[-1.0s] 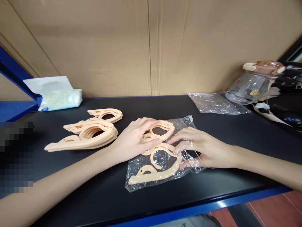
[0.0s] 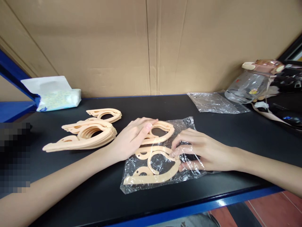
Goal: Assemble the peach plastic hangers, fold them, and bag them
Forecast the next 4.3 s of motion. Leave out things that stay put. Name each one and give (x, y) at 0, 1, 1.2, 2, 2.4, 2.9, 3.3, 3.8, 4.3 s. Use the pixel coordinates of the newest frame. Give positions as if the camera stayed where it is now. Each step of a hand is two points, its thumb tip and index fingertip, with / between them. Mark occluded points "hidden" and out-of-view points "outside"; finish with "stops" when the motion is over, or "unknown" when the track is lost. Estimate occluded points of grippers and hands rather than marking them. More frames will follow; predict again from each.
folded peach plastic hanger: (105, 114) (105, 114) (105, 114) (105, 114) (105, 114) (103, 113) (140, 100) (206, 118) (215, 150)
right hand: (181, 171)/(172, 159) (177, 169)/(174, 161) (179, 171)/(172, 160) (169, 110)/(163, 109) (114, 117)/(112, 114) (109, 120)/(116, 116) (148, 106)/(153, 104) (219, 128)/(224, 125) (234, 161)/(238, 161)

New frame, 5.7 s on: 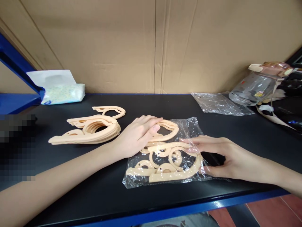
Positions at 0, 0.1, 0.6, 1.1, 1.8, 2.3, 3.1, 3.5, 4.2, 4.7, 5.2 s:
folded peach plastic hanger: (176, 162) (174, 162) (166, 160) (156, 161) (150, 163) (149, 164) (154, 164) stops
folded peach plastic hanger: (109, 112) (109, 112) (109, 112) (109, 112) (109, 112) (109, 112) (109, 112) (109, 112) (108, 112) (111, 110) (114, 107)
left hand: (158, 126)/(164, 120) (158, 126)/(163, 120) (158, 124)/(163, 120) (157, 120)/(164, 120) (153, 116)/(162, 120) (153, 116)/(162, 122) (152, 116)/(159, 121) (151, 104)/(153, 95) (97, 114)/(100, 109) (106, 112)/(106, 106) (111, 108)/(109, 103)
right hand: (199, 169)/(184, 154) (198, 168)/(184, 155) (190, 174)/(185, 159) (183, 176)/(174, 156) (178, 177)/(163, 164) (173, 174)/(171, 171) (190, 152)/(178, 143) (189, 121)/(186, 123) (189, 118)/(187, 121) stops

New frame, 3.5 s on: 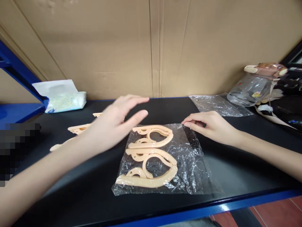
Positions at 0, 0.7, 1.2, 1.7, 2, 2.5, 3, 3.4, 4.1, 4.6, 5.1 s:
folded peach plastic hanger: (109, 119) (108, 118) (110, 116) (113, 114) (114, 102) (168, 129) (186, 136) (215, 139) (178, 146) (168, 148) (162, 148)
left hand: (146, 111)/(149, 102) (97, 121)/(101, 116) (106, 119)/(106, 113) (110, 115)/(109, 110) (113, 103)/(106, 96) (160, 142)/(160, 114) (165, 149)/(168, 123) (146, 133)/(153, 126) (169, 159)/(169, 134) (168, 162)/(169, 137) (169, 163)/(168, 136)
right hand: (185, 125)/(183, 126) (185, 122)/(184, 125) (185, 122)/(185, 125) (186, 122)/(184, 125) (187, 118)/(186, 122) (191, 162)/(189, 103) (187, 152)/(180, 112) (221, 149)/(200, 122) (196, 167)/(180, 119) (190, 159)/(178, 119) (186, 154)/(175, 122)

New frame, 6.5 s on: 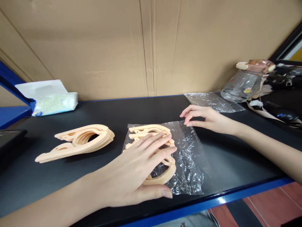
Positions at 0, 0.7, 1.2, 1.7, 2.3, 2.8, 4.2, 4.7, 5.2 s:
clear plastic bag with peach hangers: (163, 160) (162, 163) (161, 154) (156, 152) (152, 148) (151, 149) (152, 104) stops
folded peach plastic hanger: (151, 144) (153, 145) (157, 144) hidden hidden hidden hidden hidden hidden
left hand: (172, 199)/(176, 148) (178, 207)/(179, 154) (216, 221)/(233, 206) (178, 204)/(179, 193) (154, 183)/(178, 171) (153, 181)/(174, 173) (159, 112)/(168, 107) (160, 173)/(175, 148) (78, 140)/(85, 113)
right hand: (187, 126)/(185, 127) (179, 123)/(181, 123) (179, 123)/(180, 123) (168, 123)/(169, 123) (164, 122)/(167, 120) (158, 134)/(172, 131) (179, 110)/(177, 107) (191, 106)/(193, 101) (204, 106)/(209, 111)

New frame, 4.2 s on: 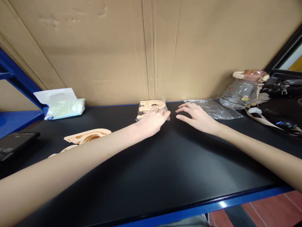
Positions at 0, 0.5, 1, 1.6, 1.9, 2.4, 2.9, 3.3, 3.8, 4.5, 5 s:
stack of folded peach hangers: (87, 138) (87, 138) (88, 144) (109, 127) (117, 120) stops
clear plastic bag: (213, 109) (213, 109) (209, 114) (159, 153) (154, 157) (160, 162) (163, 169) (164, 171) (157, 166) (156, 163) (156, 163)
left hand: (159, 118)/(168, 114) (157, 175)/(172, 152) (86, 142)/(93, 119) unknown
right hand: (178, 116)/(176, 114) (190, 113)/(192, 108) (202, 113)/(208, 117) (190, 191)/(165, 163) (174, 183)/(160, 162) (186, 156)/(175, 146) (172, 178)/(154, 154) (174, 199)/(151, 154) (186, 174)/(167, 140) (184, 129)/(184, 129) (183, 130)/(181, 130)

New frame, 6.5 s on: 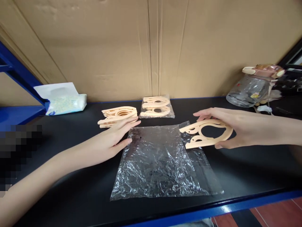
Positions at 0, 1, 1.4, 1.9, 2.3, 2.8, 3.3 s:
folded peach plastic hanger: (208, 133) (192, 138) (187, 140) (176, 140) (160, 138) (156, 140) (151, 142)
left hand: (134, 140)/(141, 121) (136, 151)/(142, 129) (138, 160)/(142, 130) (135, 160)/(141, 130) (137, 158)/(140, 125) (140, 160)/(144, 125) (141, 161)/(145, 126)

